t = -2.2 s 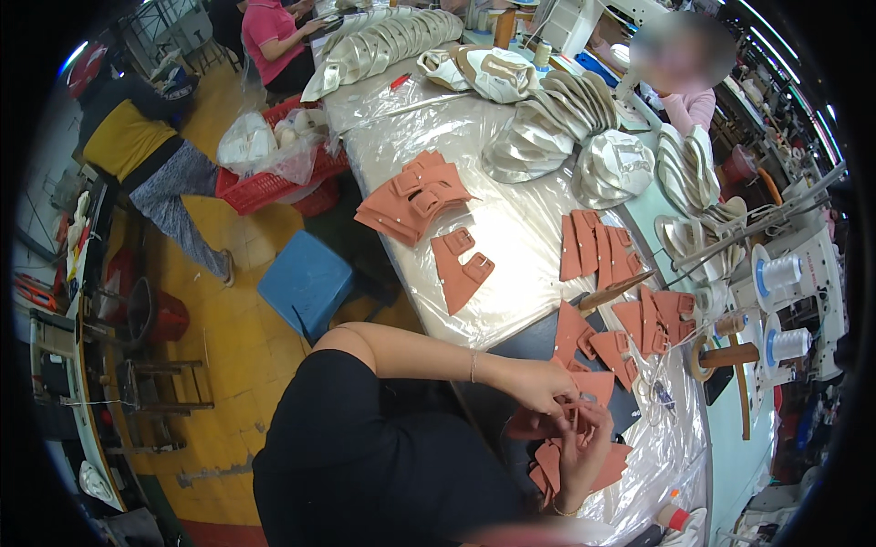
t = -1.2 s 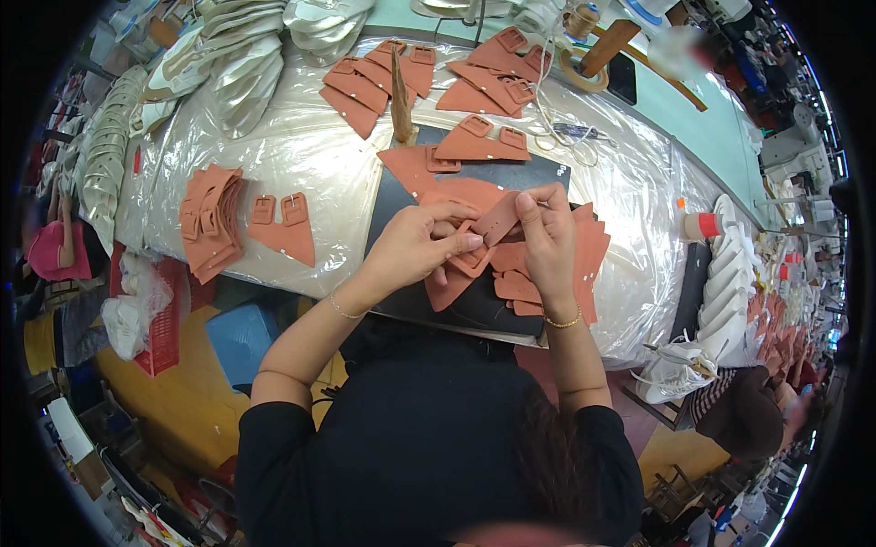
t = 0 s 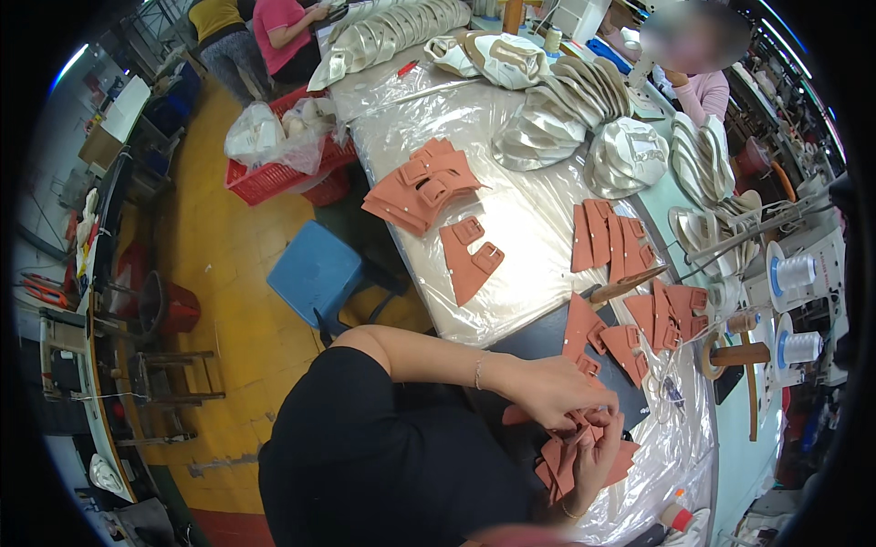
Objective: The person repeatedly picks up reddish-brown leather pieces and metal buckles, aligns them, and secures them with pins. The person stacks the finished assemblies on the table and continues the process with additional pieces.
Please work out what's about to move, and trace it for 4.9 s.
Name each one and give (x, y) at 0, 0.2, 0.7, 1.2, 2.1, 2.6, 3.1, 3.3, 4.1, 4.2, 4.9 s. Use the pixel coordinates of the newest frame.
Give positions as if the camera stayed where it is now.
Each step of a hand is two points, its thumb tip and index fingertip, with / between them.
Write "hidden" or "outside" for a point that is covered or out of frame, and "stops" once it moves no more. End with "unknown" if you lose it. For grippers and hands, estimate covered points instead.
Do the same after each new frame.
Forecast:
reddish-brown buckled leather upper: (575, 421) (578, 421) (576, 402) (564, 420) (580, 409) (574, 410) (574, 407) (567, 399) (577, 370) (574, 368) (570, 380)
left hand: (573, 425)/(608, 411) (573, 422)/(600, 410) (575, 382)/(567, 398) (569, 420)/(563, 433) (582, 423)/(590, 431) (568, 434)/(540, 433) (580, 443)/(555, 449) (573, 421)/(560, 429) (574, 370)/(570, 364) (574, 356)/(570, 358) (572, 391)/(566, 380)
right hand: (580, 434)/(592, 416) (574, 426)/(588, 418) (607, 423)/(600, 426) (592, 431)/(590, 434) (579, 413)/(615, 411) (611, 441)/(605, 418) (606, 425)/(601, 425) (601, 419)/(587, 408) (582, 404)/(617, 384) (582, 404)/(616, 383) (590, 406)/(586, 411)

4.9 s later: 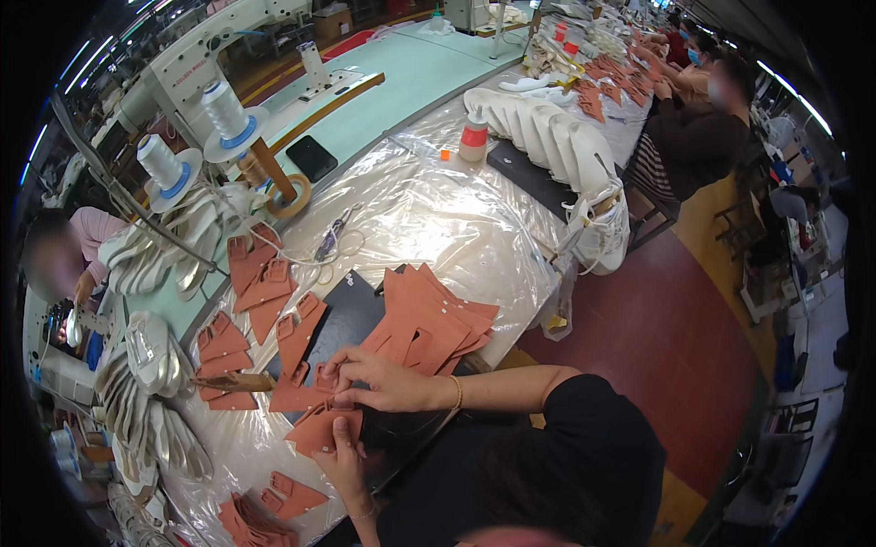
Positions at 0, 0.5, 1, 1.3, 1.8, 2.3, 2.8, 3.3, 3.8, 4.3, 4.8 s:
reddish-brown buckled leather upper: (326, 427) (320, 435) (340, 423) (352, 428) (358, 430) (374, 436) (365, 431) (353, 422) (390, 445) (393, 448) (376, 438)
left hand: (337, 416)/(335, 413) (343, 460)/(313, 428) (360, 454)/(350, 442) (333, 444)/(307, 443) (341, 421)/(321, 418) (350, 426)/(344, 417) (348, 434)/(329, 415) (352, 448)/(337, 436) (363, 458)/(351, 444) (370, 454)/(358, 438) (354, 427)/(337, 416)
right hand: (340, 399)/(349, 396) (342, 421)/(346, 421) (374, 427)/(378, 406) (359, 402)/(351, 385) (358, 398)/(337, 389) (374, 408)/(360, 391) (367, 388)/(356, 385) (351, 403)/(338, 401) (355, 429)/(355, 429) (358, 442)/(351, 439) (342, 422)/(327, 408)

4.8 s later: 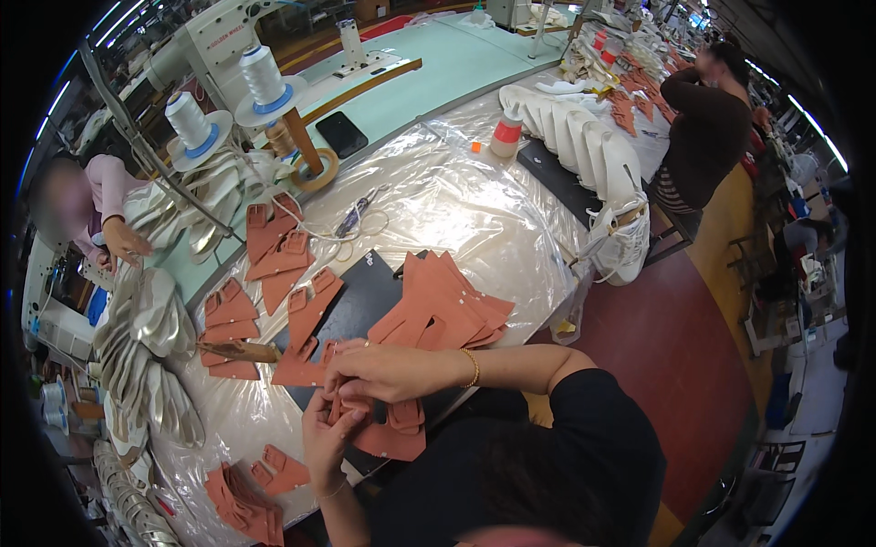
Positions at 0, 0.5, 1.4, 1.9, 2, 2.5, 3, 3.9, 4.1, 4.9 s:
reddish-brown buckled leather upper: (381, 421) (360, 404) (355, 393) (342, 396) (352, 418) (361, 427) (377, 418) (399, 419) (382, 408) (296, 437)
left hand: (359, 408)/(343, 395) (349, 382)/(335, 364) (359, 366)/(349, 350) (362, 387)/(342, 361) (381, 407)/(355, 371) (373, 417)/(390, 408) (327, 429)/(348, 417) (358, 433)/(363, 423) (339, 408)/(345, 407) (328, 409)/(319, 406)
right hand: (350, 401)/(335, 386) (358, 378)/(347, 369) (373, 310)/(375, 318) (366, 369)/(350, 352) (359, 372)/(349, 357) (350, 353)/(380, 345) (345, 395)/(341, 391) (346, 404)/(325, 399) (346, 398)/(313, 374) (393, 288)/(399, 290)

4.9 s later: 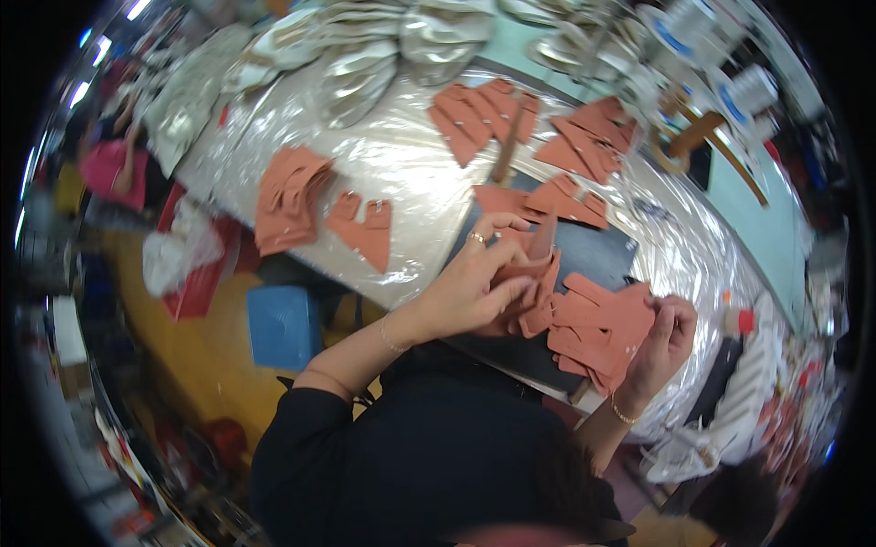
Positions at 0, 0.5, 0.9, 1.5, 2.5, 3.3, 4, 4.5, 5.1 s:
reddish-brown buckled leather upper: (527, 280) (289, 155) (278, 181) (294, 194) stops
reddish-brown leather piece with two buckles: (586, 148) (586, 148) (586, 148) (586, 148) (586, 148) (586, 148) (586, 148) (578, 143) (536, 264)
left hand: (519, 279)/(519, 269) (274, 145)/(289, 104) (292, 183)/(292, 181) (312, 168)/(294, 169) (311, 171)/(276, 163) (468, 210)/(467, 180) (555, 206)/(557, 193) (558, 155)/(544, 133) (512, 238)/(518, 218)
right hand: (663, 305)/(660, 310) (621, 291)/(622, 296) (585, 281)/(591, 286) (627, 303)/(631, 308) (666, 317)/(668, 319) (587, 323)/(589, 305) (583, 325)/(587, 307) (579, 322)/(586, 310) (566, 343)/(579, 334)

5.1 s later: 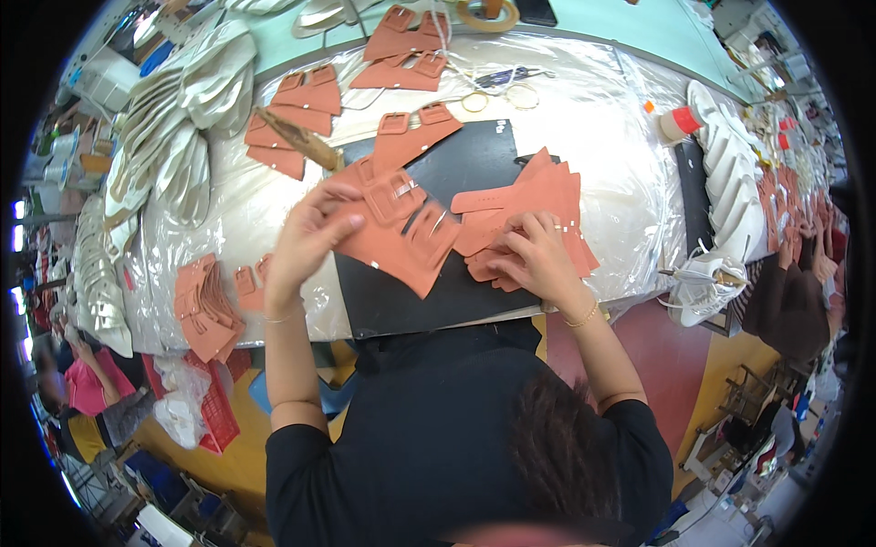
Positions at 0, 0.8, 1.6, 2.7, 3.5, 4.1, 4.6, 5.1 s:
reddish-brown leather piece with two buckles: (394, 226) (386, 270) (414, 280) (392, 259) (398, 244) (380, 225) (416, 269) (403, 265)
reddish-brown leather piece with two straps: (513, 235) (461, 240) (468, 263) (439, 269) (454, 236) (437, 259) (425, 318) (441, 268)
left hand: (360, 217)/(357, 195) (421, 289)/(413, 266) (433, 315)/(436, 297) (430, 276)/(424, 243) (445, 249)/(442, 226) (426, 243)/(418, 216) (409, 317)/(403, 251) (382, 255)/(391, 261)
right hand: (498, 263)/(504, 248) (448, 249)/(444, 236) (447, 284)/(444, 285) (433, 271)/(437, 249) (473, 206)/(478, 204) (441, 273)/(440, 257) (414, 316)/(429, 275) (428, 292)/(459, 269)

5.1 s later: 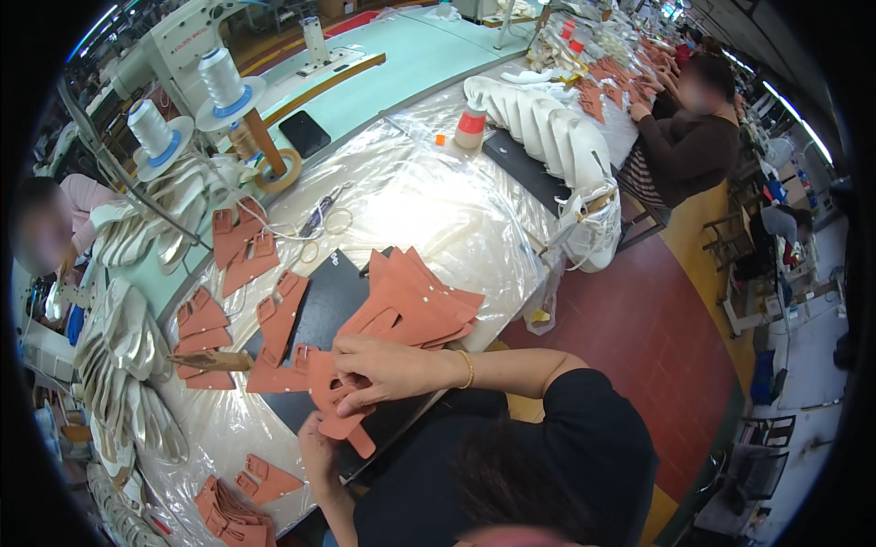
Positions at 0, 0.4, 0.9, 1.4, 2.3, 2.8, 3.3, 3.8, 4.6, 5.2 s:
reddish-brown leather piece with two buckles: (331, 408) (312, 404) (310, 386) (316, 425) (287, 437) (296, 432) (298, 427) (295, 418) (321, 410) (352, 413)
reddish-brown leather piece with two straps: (339, 397) (344, 422) (338, 400) (360, 441) (340, 416) (347, 419) (346, 417) (345, 377) (357, 348) (374, 349)
left hand: (317, 409)/(330, 408) (334, 414)/(340, 398) (334, 403)/(320, 390) (321, 440)/(353, 417) (303, 454)/(313, 409) (338, 440)/(347, 421) (325, 428)/(333, 410) (330, 402)/(341, 405) (371, 434)/(364, 425) (336, 402)/(316, 389)
right hand: (348, 417)/(363, 386) (353, 427)/(361, 402) (350, 417)/(365, 383) (338, 423)/(359, 414) (321, 405)/(299, 399) (331, 411)/(322, 398) (339, 403)/(324, 400) (335, 386)/(312, 358) (365, 324)/(370, 315) (349, 377)/(331, 370)

